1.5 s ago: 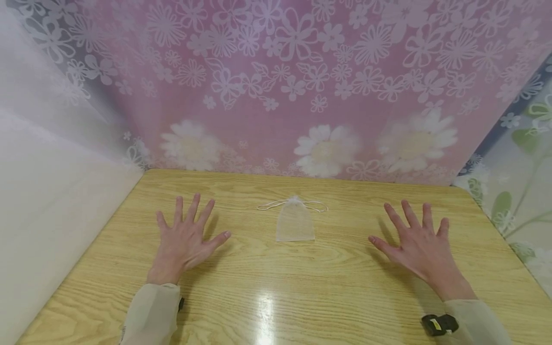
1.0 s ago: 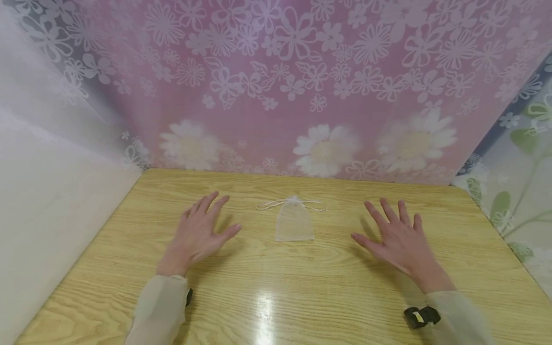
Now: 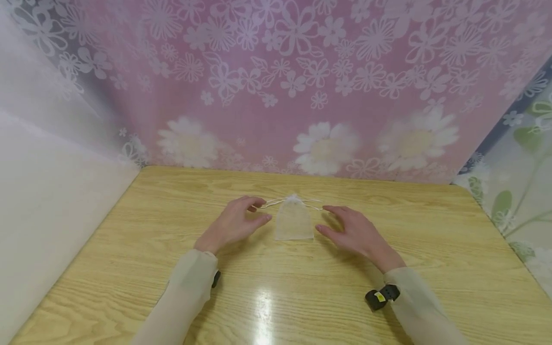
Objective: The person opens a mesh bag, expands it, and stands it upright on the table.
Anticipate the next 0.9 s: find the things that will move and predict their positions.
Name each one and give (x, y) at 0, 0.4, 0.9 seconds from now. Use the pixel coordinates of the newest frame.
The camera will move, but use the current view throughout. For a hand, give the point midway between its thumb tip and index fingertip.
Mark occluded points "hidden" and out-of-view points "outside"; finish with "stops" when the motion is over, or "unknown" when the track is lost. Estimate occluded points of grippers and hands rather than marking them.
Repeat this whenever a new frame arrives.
left hand: (274, 209) (283, 208) (289, 208)
right hand: (326, 216) (318, 215) (312, 212)

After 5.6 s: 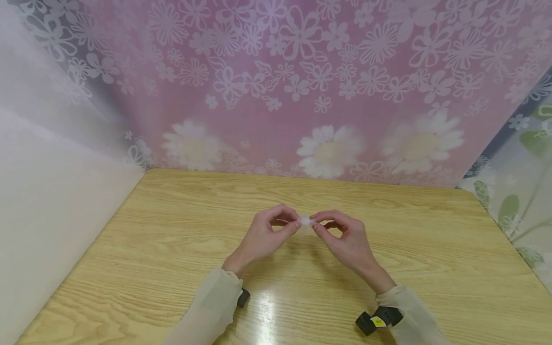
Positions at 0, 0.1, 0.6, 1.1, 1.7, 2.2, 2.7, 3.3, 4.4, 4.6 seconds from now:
left hand: (307, 223) (306, 223) (305, 222) (306, 221) (304, 220) (302, 221) (301, 223) (299, 224) (296, 223) (295, 223)

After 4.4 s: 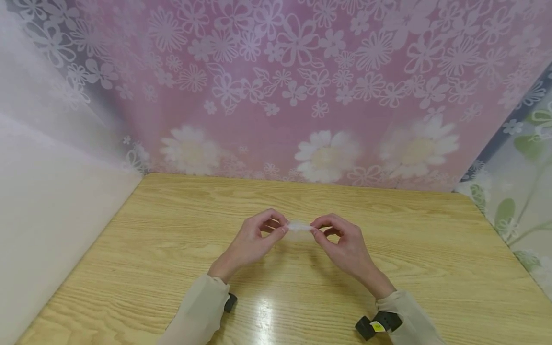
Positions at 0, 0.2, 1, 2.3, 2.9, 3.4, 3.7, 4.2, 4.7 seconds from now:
left hand: (294, 227) (293, 227) (291, 226) (290, 224) (286, 222) stops

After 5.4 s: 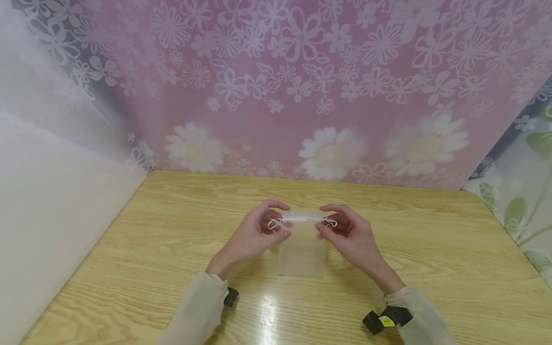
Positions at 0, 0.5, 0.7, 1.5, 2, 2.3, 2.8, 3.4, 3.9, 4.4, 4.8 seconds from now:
white mesh drawstring bag: (302, 243) (302, 256) (303, 259) (304, 271) (305, 273) (305, 273) (300, 264) (303, 244) (303, 230) (301, 226) (300, 224)
left hand: (296, 220) (298, 235) (296, 241) (293, 250) (292, 248) (293, 248) (293, 239) (296, 222) (295, 220) (292, 213) (291, 211)
right hand: (325, 219) (322, 231) (321, 236) (323, 248) (327, 249) (328, 249) (321, 241) (326, 216) (328, 209) (325, 220) (325, 228)

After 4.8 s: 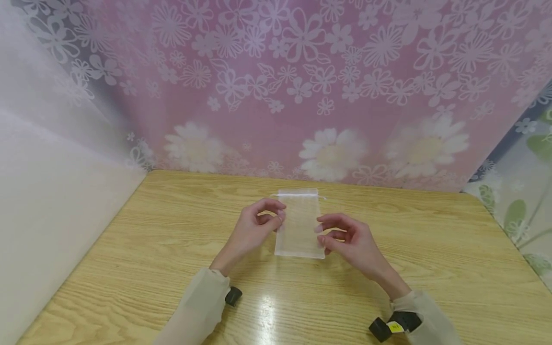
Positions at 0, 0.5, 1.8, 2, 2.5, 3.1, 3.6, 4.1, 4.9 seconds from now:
white mesh drawstring bag: (299, 225) (301, 228) (308, 232) (308, 232) (304, 231) (302, 231) (305, 232) (306, 235) (304, 239)
left hand: (291, 212) (293, 214) (295, 235) (296, 234) (293, 225) (293, 221) (299, 221) (300, 222) (303, 226)
right hand: (325, 229) (325, 234) (328, 224) (328, 223) (331, 222) (332, 220) (332, 222) (331, 223) (326, 228)

